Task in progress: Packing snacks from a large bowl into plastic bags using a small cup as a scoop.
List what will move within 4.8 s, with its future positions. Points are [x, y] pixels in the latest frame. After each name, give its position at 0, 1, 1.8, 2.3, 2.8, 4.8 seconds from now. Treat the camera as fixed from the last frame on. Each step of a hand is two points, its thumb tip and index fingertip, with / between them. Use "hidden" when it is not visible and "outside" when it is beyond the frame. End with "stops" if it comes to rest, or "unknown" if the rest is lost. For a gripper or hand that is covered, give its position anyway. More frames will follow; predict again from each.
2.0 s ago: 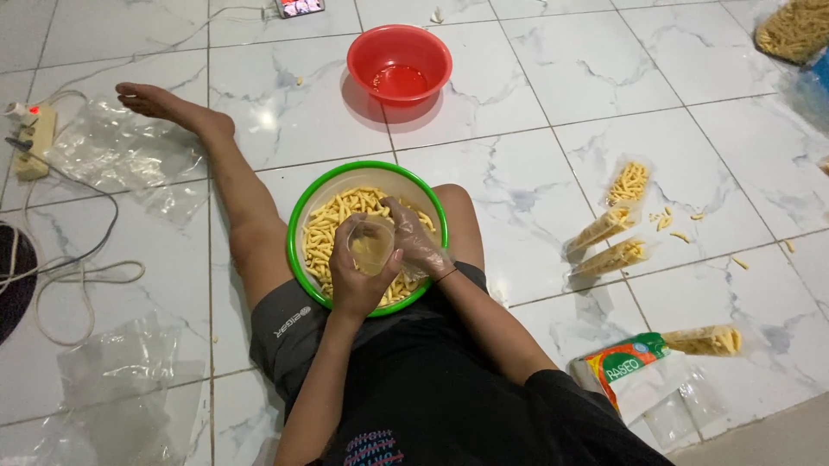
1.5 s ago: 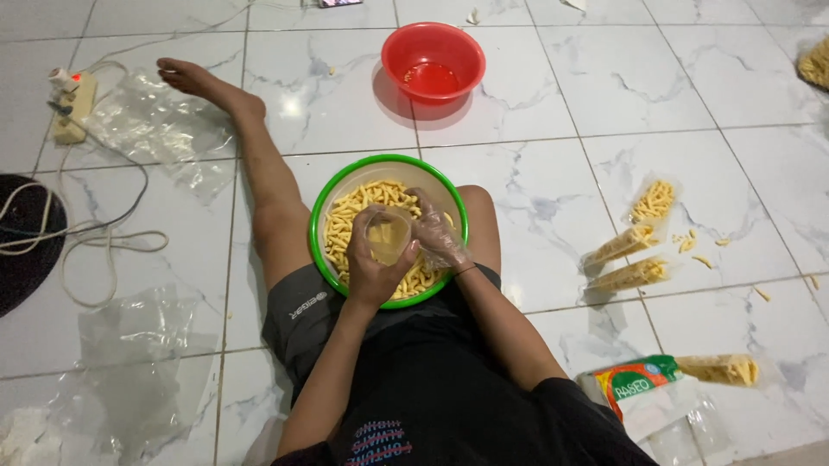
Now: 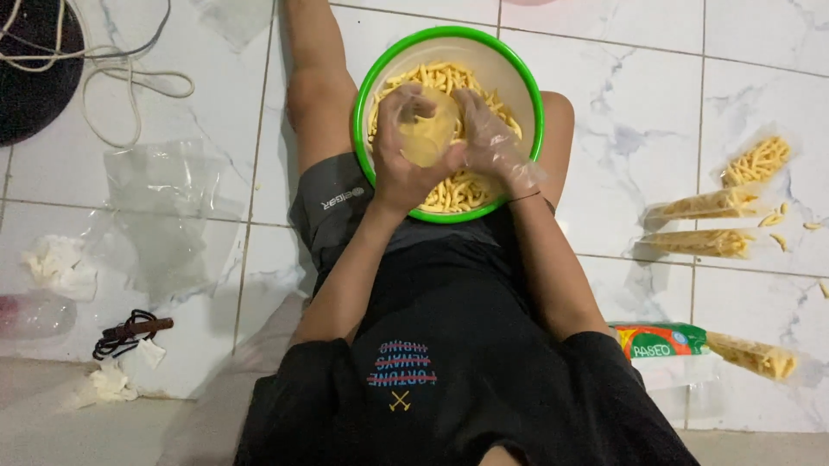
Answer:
clear plastic snack bag: [426, 127] [446, 135] [472, 109] [469, 105] [439, 107] [470, 108]
left hand: [460, 143]/[420, 93] [471, 146]/[439, 95] [498, 127]/[463, 72] [499, 124]/[460, 70] [468, 122]/[425, 72] [497, 126]/[459, 74]
right hand: [446, 158]/[456, 91] [451, 133]/[461, 95] [504, 32]/[511, 33] [504, 40]/[483, 43] [468, 76]/[485, 47] [499, 40]/[519, 31]

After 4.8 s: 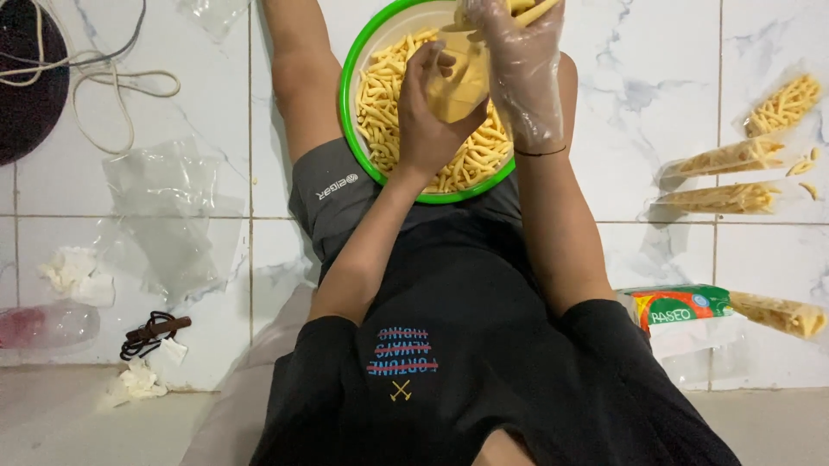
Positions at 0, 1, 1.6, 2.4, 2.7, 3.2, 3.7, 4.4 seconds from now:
clear plastic snack bag: [456, 80] [430, 67] [403, 86] [414, 93] stops
left hand: [487, 97]/[440, 43] [460, 81]/[413, 37] [434, 94]/[392, 55] [441, 101]/[398, 59] stops

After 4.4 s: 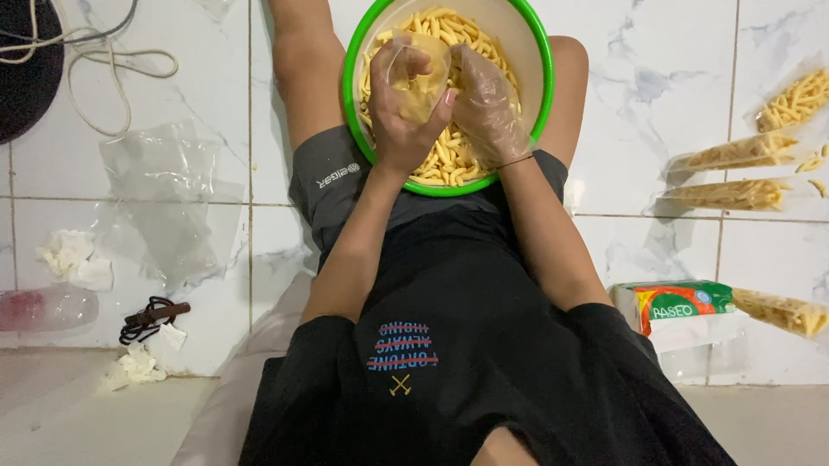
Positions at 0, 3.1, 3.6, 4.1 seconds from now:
clear plastic snack bag: [420, 79] [387, 98] [384, 86] [407, 89]
left hand: [450, 91]/[404, 40] [366, 69]/[328, 62] [321, 47]/[335, 29] [332, 54]/[337, 38]
right hand: [441, 82]/[441, 64] [537, 73]/[557, 81] unknown

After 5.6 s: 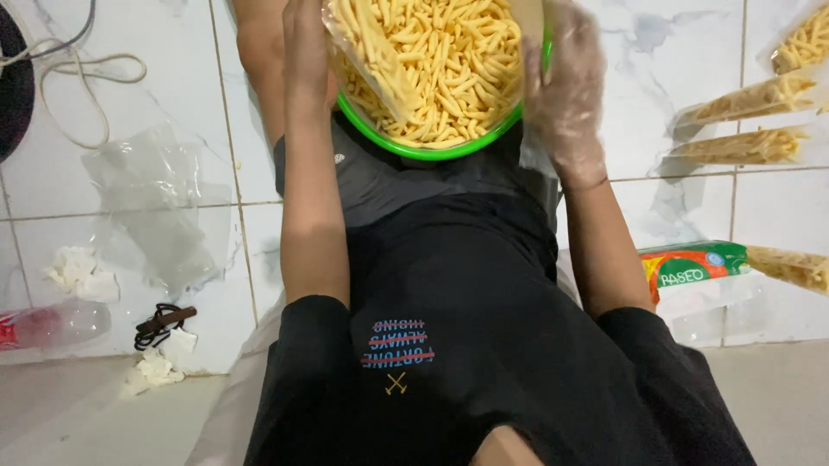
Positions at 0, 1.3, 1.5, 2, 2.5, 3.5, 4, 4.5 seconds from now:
clear plastic snack bag: [372, 54] [397, 94] [388, 93] [382, 78] [384, 75] [417, 75] [413, 72] [408, 73]
green-rimmed bowl of snacks: [438, 54] [421, 91] stops
handful of yellow snack sticks: hidden hidden hidden hidden hidden [450, 31] [423, 22] hidden
left hand: outside [429, 112]/[390, 50] [418, 107]/[383, 51] [414, 93]/[361, 33] [413, 95]/[366, 31] [457, 90]/[402, 23] [454, 91]/[409, 38] [450, 83]/[395, 24]
right hand: [529, 44]/[561, 12] [518, 93]/[530, 68] [438, 140]/[454, 35] [420, 113]/[432, 62] [411, 94]/[435, 77] outside/[425, 4] [371, 10]/[387, 12] [368, 4]/[395, 5]

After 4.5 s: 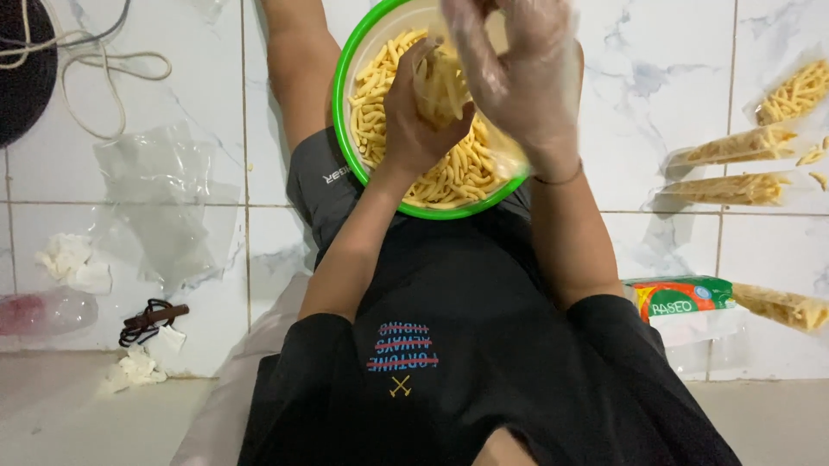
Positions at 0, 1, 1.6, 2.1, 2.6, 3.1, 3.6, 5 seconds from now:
clear plastic snack bag: [440, 85] [394, 78] [395, 77] [414, 82] [428, 85] [435, 85] stops
handful of yellow snack sticks: hidden hidden hidden [464, 61] [530, 23] [447, 14] hidden hidden
left hand: [477, 98]/[434, 40] [423, 96]/[395, 48] [422, 95]/[384, 46] [442, 104]/[405, 48] [456, 103]/[415, 43] [470, 107]/[420, 44] [466, 100]/[420, 40] [465, 106]/[421, 47]
right hand: [433, 14]/[456, 17] [454, 88]/[470, 26] [437, 114]/[461, 48] [464, 76]/[467, 75] outside/[504, 17] [417, 6]/outside [448, 16]/[437, 29] [491, 37]/[480, 62]

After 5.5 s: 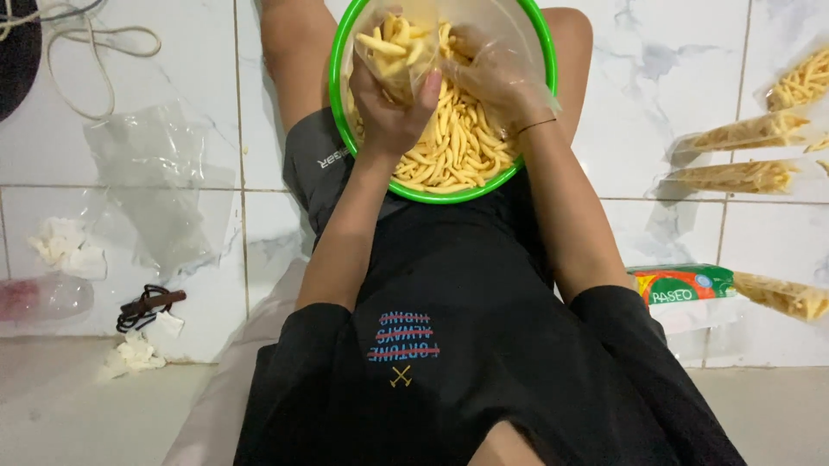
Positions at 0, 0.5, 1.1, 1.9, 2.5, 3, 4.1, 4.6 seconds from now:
clear plastic snack bag: [399, 57] [404, 62] [434, 64] [446, 60] [444, 60] [444, 66] [495, 51] [520, 33]
handful of yellow snack sticks: hidden [479, 32] [497, 2] [456, 26] hidden hidden hidden hidden
left hand: [435, 74]/[397, 32] [441, 79]/[401, 28] [470, 83]/[423, 22] [477, 83]/[432, 18] [478, 88]/[430, 23] [477, 88]/[440, 28] [443, 84]/[398, 12] [429, 49]/[438, 74]
right hand: [434, 57]/[450, 37] [482, 39]/[470, 28] outside [493, 9]/[460, 22] [496, 19]/[475, 26] [454, 57]/[449, 7] [448, 74]/[467, 13] [489, 58]/outside

